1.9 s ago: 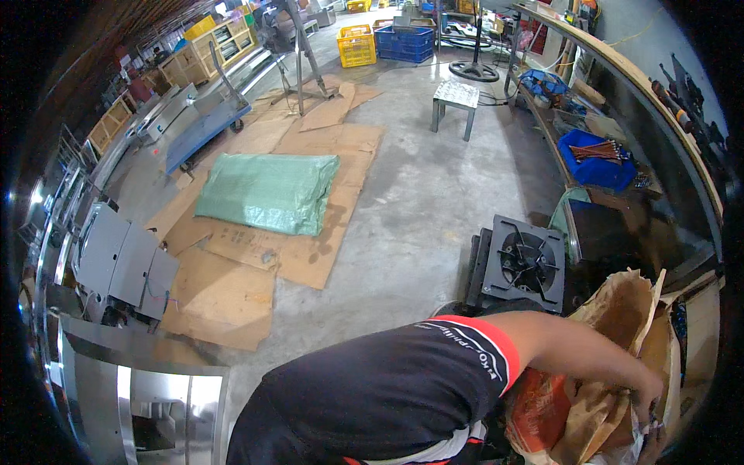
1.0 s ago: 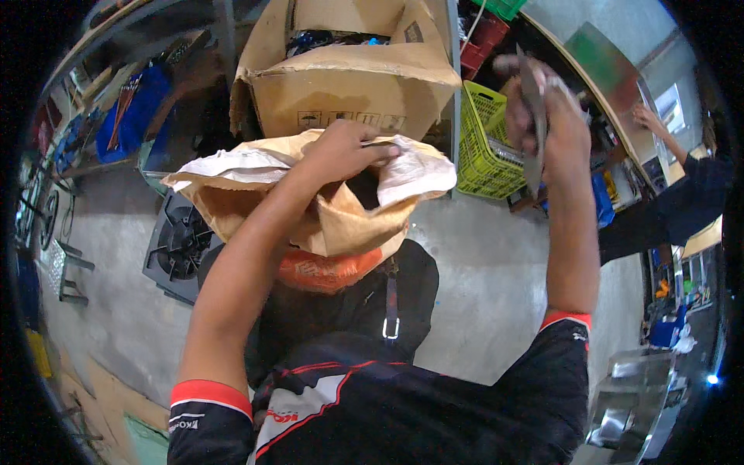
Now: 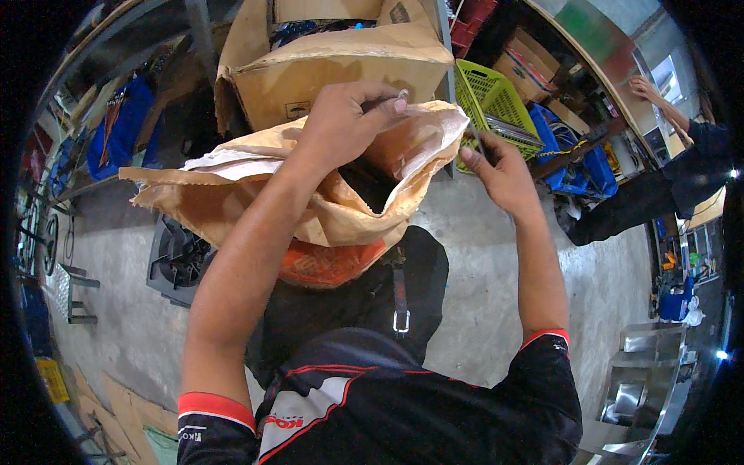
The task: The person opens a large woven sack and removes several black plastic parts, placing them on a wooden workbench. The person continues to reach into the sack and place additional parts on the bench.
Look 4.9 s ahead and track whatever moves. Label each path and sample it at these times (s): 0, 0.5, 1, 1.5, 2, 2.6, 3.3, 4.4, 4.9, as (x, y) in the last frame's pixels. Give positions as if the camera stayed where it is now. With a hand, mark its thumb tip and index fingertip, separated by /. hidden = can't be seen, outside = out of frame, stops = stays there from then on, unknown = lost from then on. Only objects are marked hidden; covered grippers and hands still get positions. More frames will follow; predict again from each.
tan and orange woven sack: (331, 195) (323, 203) (324, 222) (288, 192) (277, 185) (282, 186) (277, 196) (280, 203) (270, 208)
flat metal knife blade: (474, 139) (428, 87) (442, 122) (430, 149) (410, 194) (397, 169) (373, 156) (414, 143) (396, 144)
left hand: (401, 107)/(395, 99) (386, 105)/(384, 105) (390, 138)/(378, 129) (372, 178)/(364, 168) (349, 185)/(347, 180) (352, 185)/(347, 184) (361, 181)/(357, 169) (369, 169)/(352, 135) (354, 159)/(346, 130)
right hand: (460, 153)/(465, 141) (416, 117)/(410, 91) (419, 137)/(410, 107) (398, 163)/(399, 134) (373, 198)/(381, 166) (369, 182)/(363, 162) (372, 175)/(347, 137) (383, 163)/(379, 121) (384, 158)/(369, 119)

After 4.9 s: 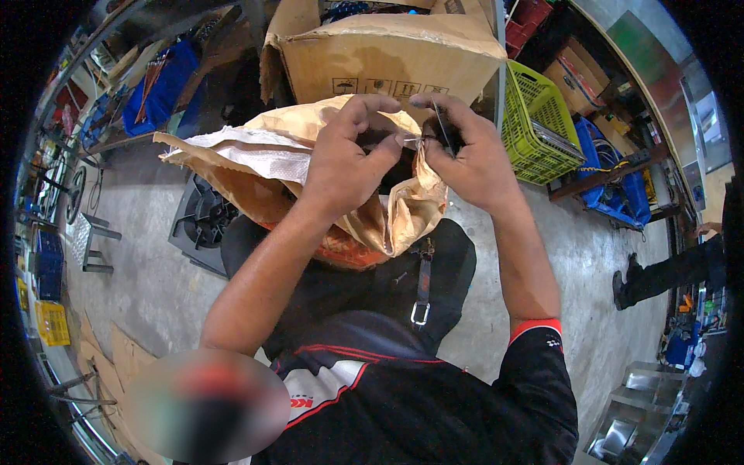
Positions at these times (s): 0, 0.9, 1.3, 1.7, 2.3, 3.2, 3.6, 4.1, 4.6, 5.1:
tan and orange woven sack: (305, 178) (308, 172) (308, 171) (304, 166) (302, 167) (319, 170) (324, 166) (319, 167) (326, 161) (336, 156)
flat metal knife blade: (443, 130) (452, 119) (450, 119) (449, 120) (436, 127) (454, 150) (473, 182) (456, 156) (532, 170) (498, 150)
left hand: (398, 141)/(393, 110) (399, 147)/(404, 132) (399, 152)/(408, 133) (409, 135)/(403, 128) (402, 141)/(393, 138) (413, 145)/(399, 139) (413, 147)/(401, 141) (409, 133)/(399, 130) (423, 136)/(414, 126) (428, 135)/(423, 128)
right hand: (429, 143)/(418, 102) (427, 130)/(433, 83) (420, 132)/(431, 80) (423, 132)/(431, 79) (413, 140)/(416, 88) (445, 158)/(437, 141) (442, 160)/(441, 147) (428, 134)/(431, 118) (499, 149)/(504, 132) (478, 110)/(473, 103)

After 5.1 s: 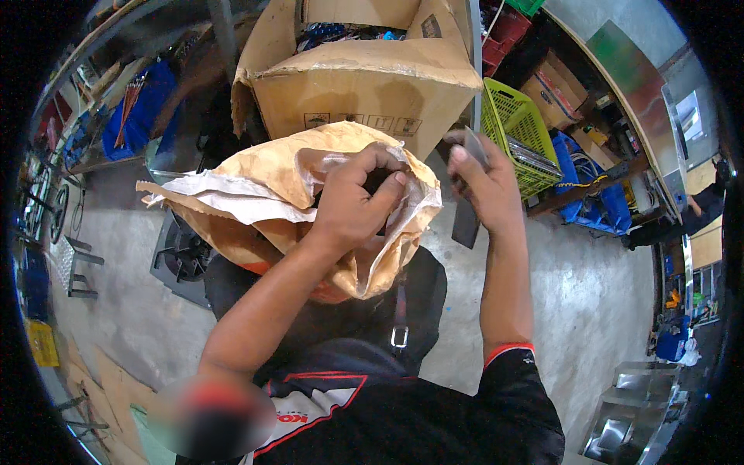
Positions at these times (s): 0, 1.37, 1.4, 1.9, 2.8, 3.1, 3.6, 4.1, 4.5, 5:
tan and orange woven sack: (308, 203) (302, 214) (302, 212) (299, 215) (291, 216) (288, 219) stops
flat metal knife blade: (471, 192) (421, 159) (423, 156) (424, 152) (420, 196) (407, 201) (406, 215) (403, 226) (412, 212) (410, 205)
left hand: (400, 180)/(394, 172) (396, 172)/(386, 166) (396, 172)/(386, 165) (394, 175)/(387, 168) (392, 205)/(383, 183) (399, 240)/(377, 198) (380, 226)/(368, 208) (366, 227)/(367, 209) (376, 235)/(373, 204) (379, 236)/(367, 191)
right hand: (450, 152)/(446, 142) (416, 166)/(407, 150) (416, 166)/(407, 150) (403, 158)/(405, 151) (396, 203)/(398, 197) (387, 218)/(379, 204) (378, 231)/(383, 222) (379, 235)/(393, 232) (386, 218)/(389, 214) (390, 217)/(384, 192)

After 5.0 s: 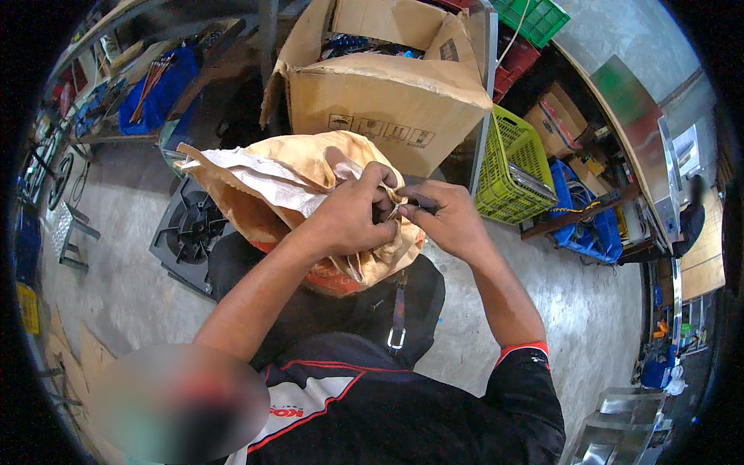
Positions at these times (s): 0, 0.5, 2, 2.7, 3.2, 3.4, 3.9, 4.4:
tan and orange woven sack: (308, 205) (306, 206) (321, 193) (318, 195) (326, 218) (326, 219) (337, 221) (322, 200)
flat metal knife blade: (423, 203) (424, 223) (431, 227) (465, 211) (433, 224) (442, 225) (461, 218) (453, 212)
left hand: (393, 228)/(385, 187) (392, 225)/(388, 196) (381, 215)/(377, 211) (377, 214)/(381, 207) (400, 204)/(394, 191) (404, 208)/(400, 193) (414, 198)/(412, 186) (416, 210)/(405, 201)
right hand: (404, 212)/(400, 190) (402, 215)/(402, 225) (405, 215)/(409, 226) (430, 205)/(443, 201) (417, 224)/(429, 225) (425, 229)/(429, 233) (440, 214)/(441, 206) (425, 214)/(424, 211)

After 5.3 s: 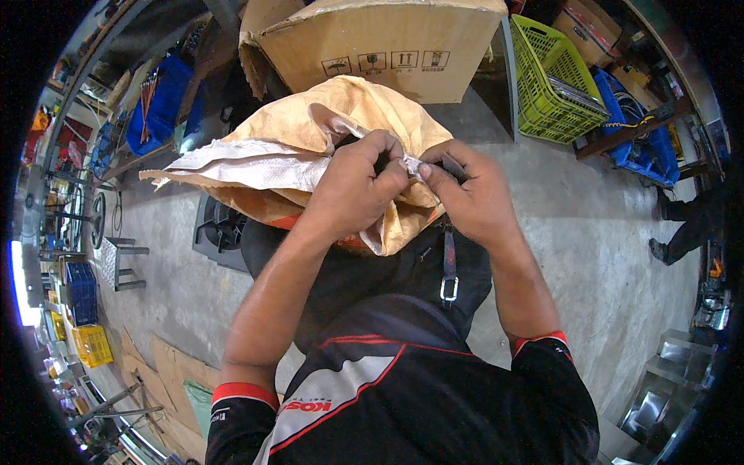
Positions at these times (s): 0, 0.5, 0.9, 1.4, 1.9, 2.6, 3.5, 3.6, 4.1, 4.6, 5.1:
tan and orange woven sack: (316, 165) (344, 158) (349, 159) (336, 135) (337, 153) (315, 167) (327, 176) (332, 169) (314, 184) (309, 176) (304, 179)
flat metal knife blade: (453, 169) (506, 105) (519, 92) (512, 149) (491, 144) (404, 99) (437, 72) (417, 32) (384, 106) (356, 177) (329, 152)
left hand: (406, 167)/(395, 160) (429, 252)/(438, 210) (471, 259)/(464, 212) (448, 188)/(433, 190) (352, 215)/(372, 180) (393, 222)/(385, 200) (385, 246)/(364, 229) (383, 260)/(361, 220) (355, 253)/(345, 239) (378, 253)/(362, 237) (378, 248)/(364, 232)
right hand: (423, 170)/(425, 166) (469, 82)/(471, 83) (476, 77)/(477, 69) (489, 111)/(489, 71) (480, 156)/(468, 123) (335, 113)/(332, 97) (353, 87)/(350, 57) (389, 54)/(386, 26) unknown

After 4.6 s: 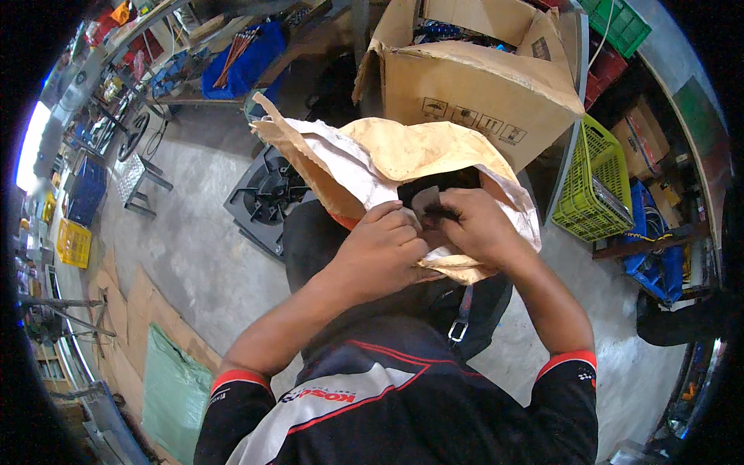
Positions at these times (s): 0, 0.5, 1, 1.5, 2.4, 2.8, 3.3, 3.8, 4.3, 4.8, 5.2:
tan and orange woven sack: (393, 186) (389, 186) (389, 190) (384, 195) (382, 201) (378, 199) (378, 205) (409, 201) (394, 202) (387, 195) (380, 198)
flat metal knife blade: (430, 203) (420, 173) (419, 172) (412, 175) (407, 183) (402, 183) (406, 191) (385, 133) (392, 193) (390, 194) (385, 186)
left hand: (423, 273)/(418, 254) (426, 268)/(422, 250) (431, 277)/(428, 257) (434, 289)/(426, 267) (440, 292)/(428, 274) (438, 291)/(430, 276) (434, 300)/(424, 291) (381, 244)/(407, 214) (378, 262)/(380, 249) (385, 259)/(389, 248) (388, 260)/(389, 252)
right hand: (432, 220)/(430, 209) (415, 191)/(419, 184) (404, 193)/(411, 186) (398, 194)/(410, 190) (391, 196)/(387, 186) (395, 199)/(387, 185) (401, 196)/(383, 178) (395, 155)/(395, 141) (398, 210)/(396, 188) (389, 204)/(386, 194) (383, 201)/(372, 181)

